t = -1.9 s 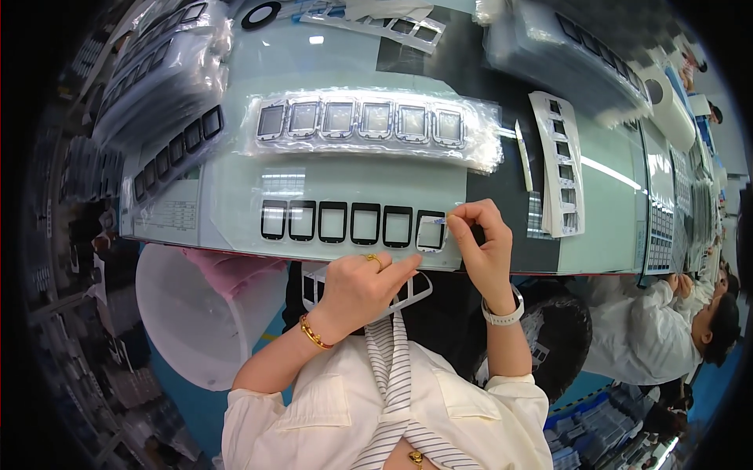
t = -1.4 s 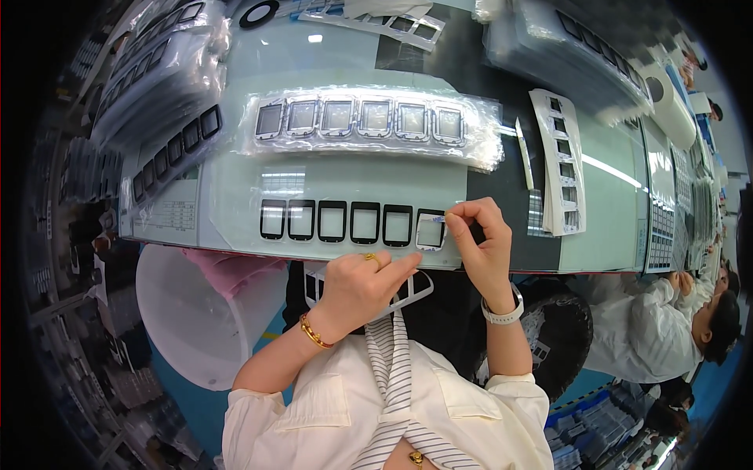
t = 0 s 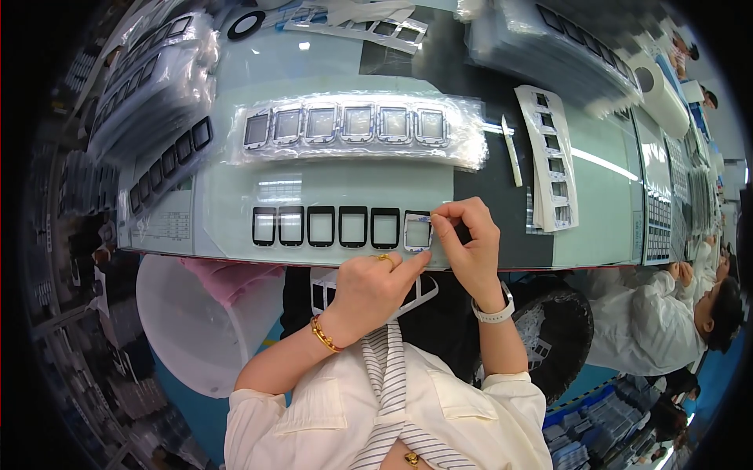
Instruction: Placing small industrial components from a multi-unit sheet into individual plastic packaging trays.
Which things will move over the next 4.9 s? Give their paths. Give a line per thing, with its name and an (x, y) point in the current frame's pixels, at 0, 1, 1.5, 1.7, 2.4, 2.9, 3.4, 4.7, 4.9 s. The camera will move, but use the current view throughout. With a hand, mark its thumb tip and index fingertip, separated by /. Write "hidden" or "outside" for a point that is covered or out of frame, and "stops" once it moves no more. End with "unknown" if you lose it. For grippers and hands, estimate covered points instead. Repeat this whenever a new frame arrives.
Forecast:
white adhesive frame with blue print: hidden hidden (395, 302) (390, 301) (390, 233) stops
white backing sheet with cut-out windows: (374, 296) (373, 296) (371, 306) (369, 307) (352, 296) stops
left hand: (411, 271)/(424, 258) (419, 272)/(425, 258) (399, 281)/(392, 262) (386, 281)/(374, 277) (378, 273)/(367, 268) (380, 273)/(376, 258) (379, 271)/(377, 256) (390, 267)/(395, 253) (391, 267)/(396, 254)
right hand: (436, 219)/(440, 215) (453, 225)/(439, 209) (414, 293)/(420, 284) (411, 293)/(415, 287) (415, 221)/(417, 217) (405, 213)/(408, 211) (406, 212)/(408, 210) (406, 211)/(408, 207) (406, 210)/(407, 204)

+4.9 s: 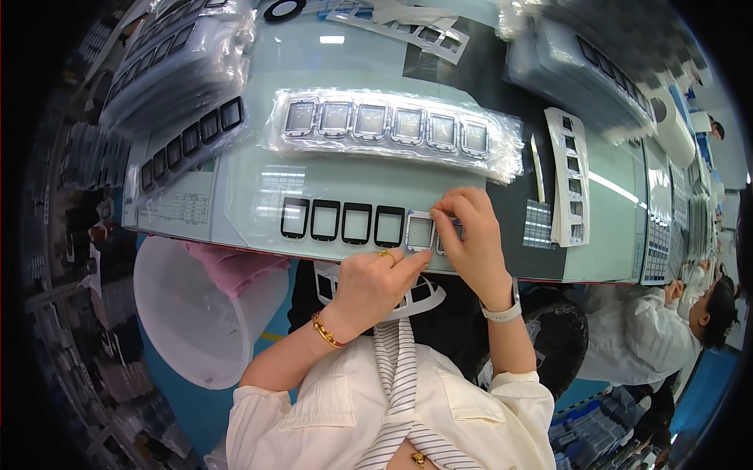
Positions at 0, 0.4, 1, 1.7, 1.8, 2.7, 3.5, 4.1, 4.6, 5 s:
white adhesive frame with blue print: hidden hidden (400, 298) (392, 294) (398, 279) (393, 229) stops
white backing sheet with cut-out windows: (382, 295) (382, 295) (380, 309) (364, 309) (363, 310) (374, 300) (375, 302) (375, 302) (366, 311) (373, 303)
left hand: (418, 269)/(424, 257) (419, 269)/(423, 256) (400, 274)/(393, 246) (364, 273)/(359, 270) (366, 273)/(360, 269) (377, 266)/(379, 251) (389, 268)/(392, 253) (393, 263)/(397, 251) (382, 279)/(374, 259) (358, 281)/(352, 273)
right hand: (438, 215)/(440, 209) (461, 218)/(455, 202) (409, 295)/(410, 284) (418, 280)/(418, 274) (421, 264)/(423, 258) (412, 214)/(414, 212) (410, 214)/(413, 212) (410, 211)/(409, 202) (392, 288)/(389, 271) (424, 232)/(413, 218)

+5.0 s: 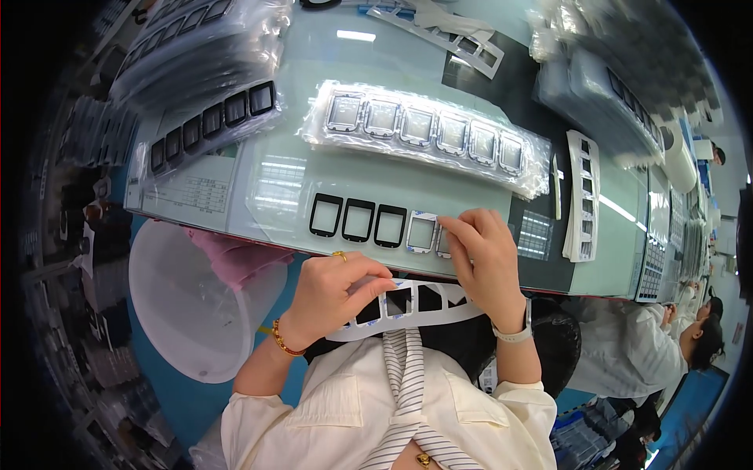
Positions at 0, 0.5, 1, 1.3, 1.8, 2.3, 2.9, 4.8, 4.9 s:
white adhesive frame with blue print: (399, 301) (400, 298) (407, 254) (392, 229) stops
white backing sheet with cut-out windows: (400, 307) (395, 307) (374, 304) (376, 299) (375, 298) (376, 297) (381, 296) (363, 303) (365, 304)
left hand: (386, 284)/(381, 276) (385, 279)/(379, 273) (366, 269)/(357, 265) (376, 267)/(372, 257) (378, 267)/(377, 253) (383, 268)/(385, 251) (383, 265)/(387, 250) (359, 272)/(349, 267) (357, 272)/(347, 271)
right hand: (453, 239)/(444, 225) (433, 279)/(425, 267) (424, 249)/(424, 242) (415, 214)/(416, 212) (413, 215)/(415, 211) (413, 215)/(413, 210) (412, 218)/(412, 213) (382, 290)/(384, 279) (382, 281)/(380, 267)

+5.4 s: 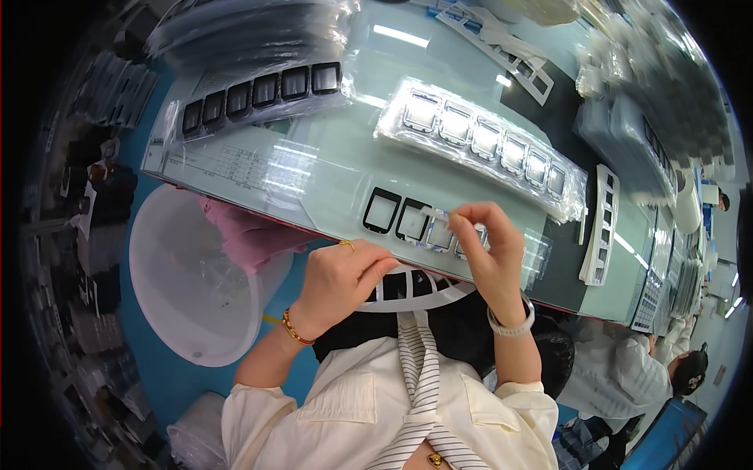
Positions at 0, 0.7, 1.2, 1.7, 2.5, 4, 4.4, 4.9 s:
white adhesive frame with blue print: (433, 226) (414, 225) stops
white adhesive frame with blue print: hidden hidden hidden hidden hidden (400, 214) (385, 214) (383, 214)
white backing sheet with cut-out windows: (402, 291) (395, 285) (394, 285) (395, 291) (397, 292) (351, 286) stops
left hand: (389, 260)/(384, 256) (396, 259)/(397, 245) (394, 256)/(398, 239) (406, 260)/(413, 248) (410, 258)/(415, 247) (352, 249)/(341, 257) (367, 249)/(365, 239) (367, 250)/(372, 235)
right hand: (449, 232)/(450, 227) (438, 215)/(441, 211) (437, 214)/(439, 209) (436, 216)/(439, 211) (449, 215)/(441, 202) (422, 204)/(423, 202) (409, 201)/(412, 199) (408, 201)/(412, 198)

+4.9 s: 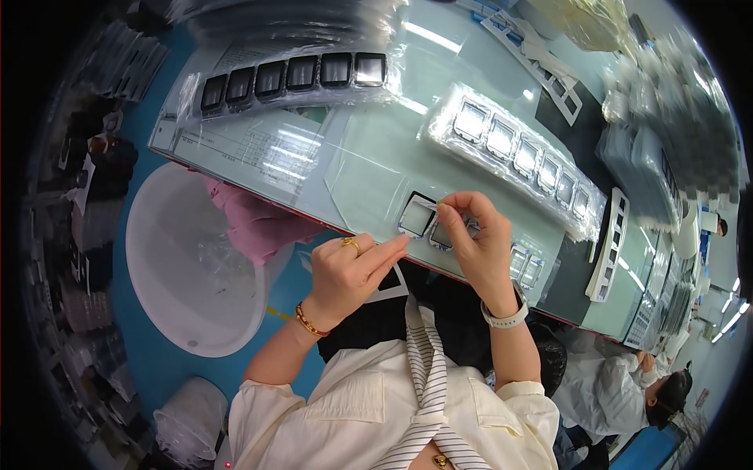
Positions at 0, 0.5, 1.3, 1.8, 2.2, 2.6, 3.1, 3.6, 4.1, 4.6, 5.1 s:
white backing sheet with cut-out windows: (376, 284) (381, 289) (384, 288) (385, 288) (391, 288) (499, 345) hidden hidden hidden hidden hidden
clear plastic cover film: hidden hidden hidden hidden hidden hidden (239, 156) (257, 134) (503, 245) (527, 226) (516, 231)
left hand: (395, 253)/(403, 238) (406, 254)/(416, 243) (408, 251)/(415, 243) (407, 251)/(414, 243) (404, 253)/(415, 243) (462, 343)/(484, 331) (195, 156)/(191, 150) (201, 136)/(202, 134) (423, 257)/(435, 243) (392, 202)/(372, 184) (383, 195)/(371, 192)
right hand: (443, 208)/(445, 205) (442, 209)/(446, 205) (440, 205)/(444, 198) (461, 222)/(445, 199) (451, 253)/(432, 237) (489, 347)/(480, 326) (536, 371)/(537, 363) (539, 358)/(540, 345) (560, 242)/(568, 244) (640, 258)/(648, 251) (628, 262)/(633, 255)

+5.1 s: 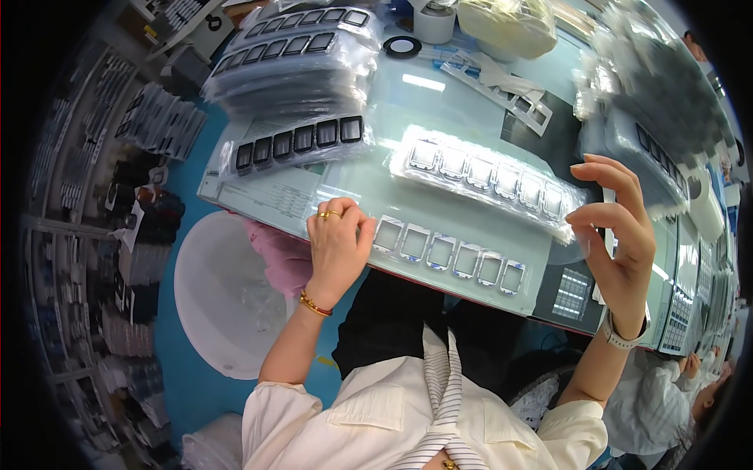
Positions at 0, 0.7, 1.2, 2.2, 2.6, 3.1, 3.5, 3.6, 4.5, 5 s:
white adhesive frame with blue print: (512, 276) hidden hidden (567, 210) (551, 200) stops
white adhesive frame with blue print: (489, 269) hidden hidden (543, 198) (529, 190) stops
white adhesive frame with blue print: (466, 260) hidden hidden (517, 187) (505, 180) stops
white adhesive frame with blue print: (440, 251) hidden hidden (486, 175) stops
white adhesive frame with blue print: (414, 243) hidden hidden (455, 165) stops
white adhesive frame with blue print: (387, 235) hidden hidden (424, 157) stops
clear strip of six black frames: (453, 255) (453, 255) (453, 255) (500, 181) (492, 176) stops
clear plastic cover film: (468, 233) (472, 260) (447, 252) (500, 181) (491, 176) stops
clear strip of six black frames: (294, 141) (294, 141) (294, 141) (294, 141) (294, 141) (291, 142) (286, 150) (288, 161) (454, 252) (456, 252)
left hand: (373, 225)/(364, 224) (409, 249)/(418, 226) (366, 241)/(362, 201) (399, 159)/(387, 124) (406, 148)/(397, 124) (343, 155)/(339, 121) (331, 160)/(325, 122) (335, 182)/(331, 142) (500, 299)/(509, 288) (502, 294)/(506, 290)
right hand: (582, 234)/(575, 221) (501, 271)/(491, 238) (484, 281)/(518, 244) (579, 214)/(579, 220) (569, 201)/(569, 204) (534, 272)/(532, 271) (528, 274)/(528, 272) (529, 275)/(528, 274) (515, 299)/(520, 299) (512, 299)/(519, 299)

